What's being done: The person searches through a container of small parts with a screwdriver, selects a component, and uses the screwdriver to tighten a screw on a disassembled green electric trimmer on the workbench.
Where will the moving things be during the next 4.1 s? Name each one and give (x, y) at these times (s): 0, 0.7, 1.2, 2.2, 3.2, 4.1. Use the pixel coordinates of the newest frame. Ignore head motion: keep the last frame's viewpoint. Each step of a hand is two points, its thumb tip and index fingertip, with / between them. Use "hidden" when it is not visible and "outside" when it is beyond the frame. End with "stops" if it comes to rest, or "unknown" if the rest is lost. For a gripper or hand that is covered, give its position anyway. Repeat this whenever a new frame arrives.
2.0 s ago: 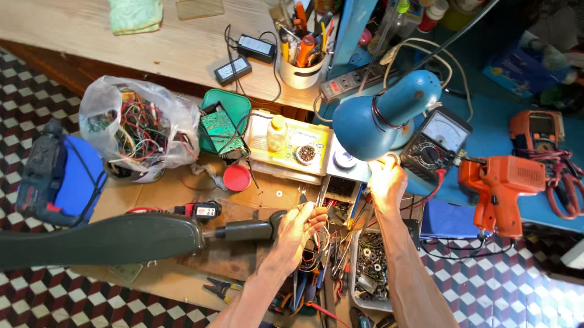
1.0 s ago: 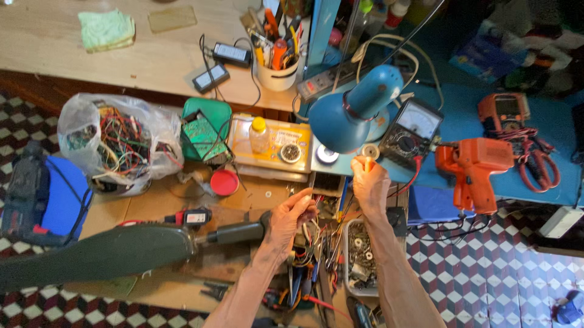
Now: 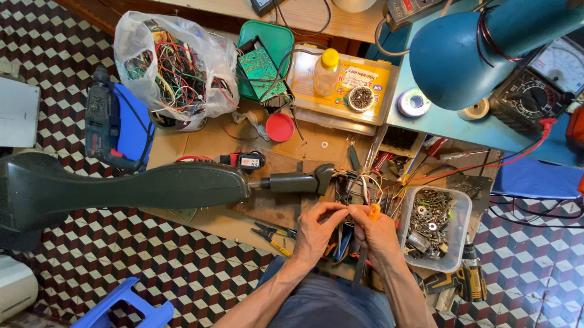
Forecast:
small orange-handled screwdriver: (374, 213) (314, 228) (292, 239) (266, 213) (265, 210) (269, 212)
left hand: (343, 212)/(342, 208) (285, 241)/(282, 230) (258, 261)/(247, 240) (234, 217)/(238, 176) (234, 215)/(236, 175) (238, 218)/(240, 176)
right hand: (354, 206)/(350, 210) (294, 233)/(295, 234) (273, 237)/(273, 236) (250, 208)/(249, 209) (249, 206)/(249, 208) (254, 206)/(254, 207)

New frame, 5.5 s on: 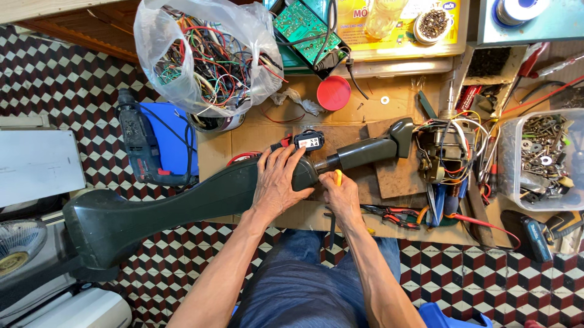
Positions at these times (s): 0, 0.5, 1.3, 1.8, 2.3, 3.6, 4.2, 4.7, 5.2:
small orange-handled screwdriver: (338, 179) (341, 181) (347, 184) (344, 184) (363, 187) (535, 170) stops
long screwdriver with brown and blue handle: (452, 197) (452, 197) (452, 197) (452, 197) (452, 197) (452, 197) (463, 183) (469, 176) (450, 217)
left hand: (310, 193)/(301, 148) (313, 189)/(301, 148) (315, 189)/(302, 148) (314, 191)/(304, 148) (340, 190)/(346, 174) (335, 194)/(334, 191) (323, 211)/(322, 204) (337, 211)/(344, 209) (342, 197)/(348, 195)
right hand: (322, 177)/(321, 180) (323, 177)/(322, 181) (330, 180)/(328, 184) (325, 180)/(324, 184) (346, 183)/(348, 183) (577, 224)/(554, 222) (448, 188)/(452, 185) (462, 197)/(469, 189) (481, 230)/(471, 211)

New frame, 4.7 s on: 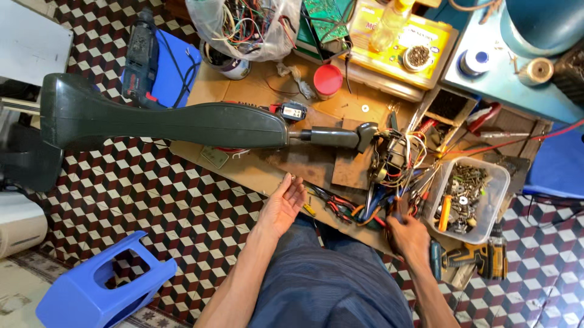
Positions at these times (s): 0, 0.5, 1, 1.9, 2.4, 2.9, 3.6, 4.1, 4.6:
long screwdriver with brown and blue handle: (401, 202) (369, 211) (356, 186) (354, 172) (345, 164) (341, 157) (339, 149) stops
left hand: (287, 178)/(294, 181) (297, 170)/(303, 172) (297, 157)/(301, 158) (298, 154)/(302, 156) (296, 148)/(300, 145) stops
right hand: (391, 218)/(399, 217) (387, 231)/(388, 219) (371, 199)/(370, 188) (370, 182)/(371, 173) (358, 171)/(360, 167) (352, 165)/(354, 161) (352, 155)/(353, 153) stops

